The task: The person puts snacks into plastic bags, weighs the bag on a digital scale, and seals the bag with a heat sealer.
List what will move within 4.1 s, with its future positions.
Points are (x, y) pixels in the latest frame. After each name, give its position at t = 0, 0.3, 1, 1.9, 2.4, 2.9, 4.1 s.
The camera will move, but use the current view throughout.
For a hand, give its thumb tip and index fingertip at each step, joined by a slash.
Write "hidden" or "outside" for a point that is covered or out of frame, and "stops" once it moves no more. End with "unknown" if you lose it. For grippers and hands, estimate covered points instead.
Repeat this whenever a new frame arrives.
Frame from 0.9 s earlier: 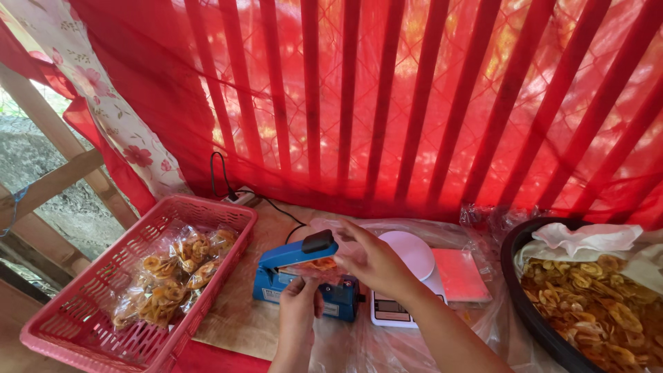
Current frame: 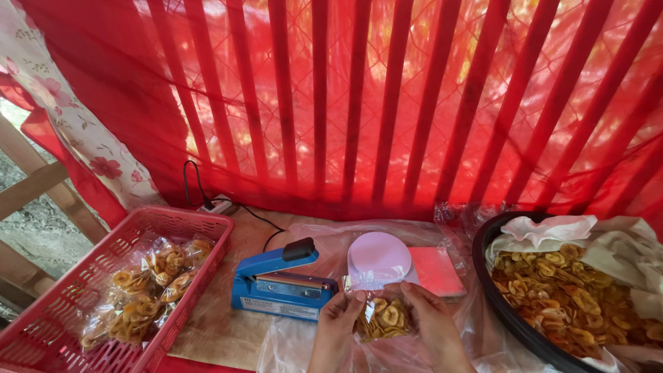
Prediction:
clear bag of banana chips: (381, 313) (378, 313) (373, 324) (205, 236) stops
left hand: (360, 294)/(367, 296) (363, 295)/(367, 292) (364, 306)/(368, 302) (278, 263)/(260, 247) (376, 326)/(378, 296) (371, 320)/(368, 290) (372, 319)/(370, 299)
right hand: (407, 285)/(390, 287) (386, 310)/(378, 295) (385, 323)/(378, 308) (441, 308)/(433, 293) (444, 321)/(433, 307) (461, 311)/(446, 295) (455, 295)/(449, 270)

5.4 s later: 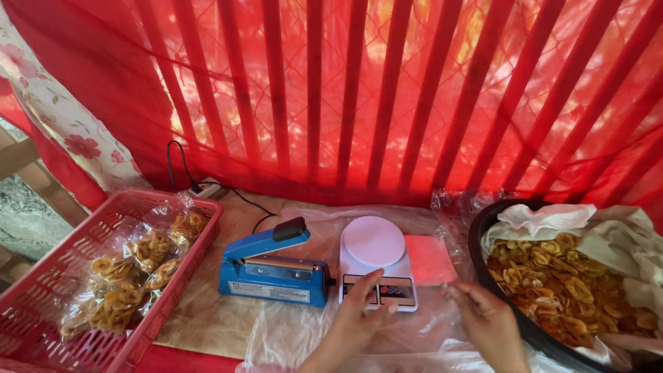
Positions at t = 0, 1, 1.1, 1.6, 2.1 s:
empty clear plastic bag: (430, 306) (397, 303) (397, 303) (401, 308) (396, 308)
left hand: (393, 310)/(381, 274) (399, 302)/(401, 311) (396, 301)/(400, 309) (398, 304)/(402, 309) (396, 301)/(396, 310)
right hand: (456, 295)/(450, 287) (408, 311)/(411, 295) (404, 315)/(408, 297) (396, 323)/(408, 294) (402, 317)/(401, 304)

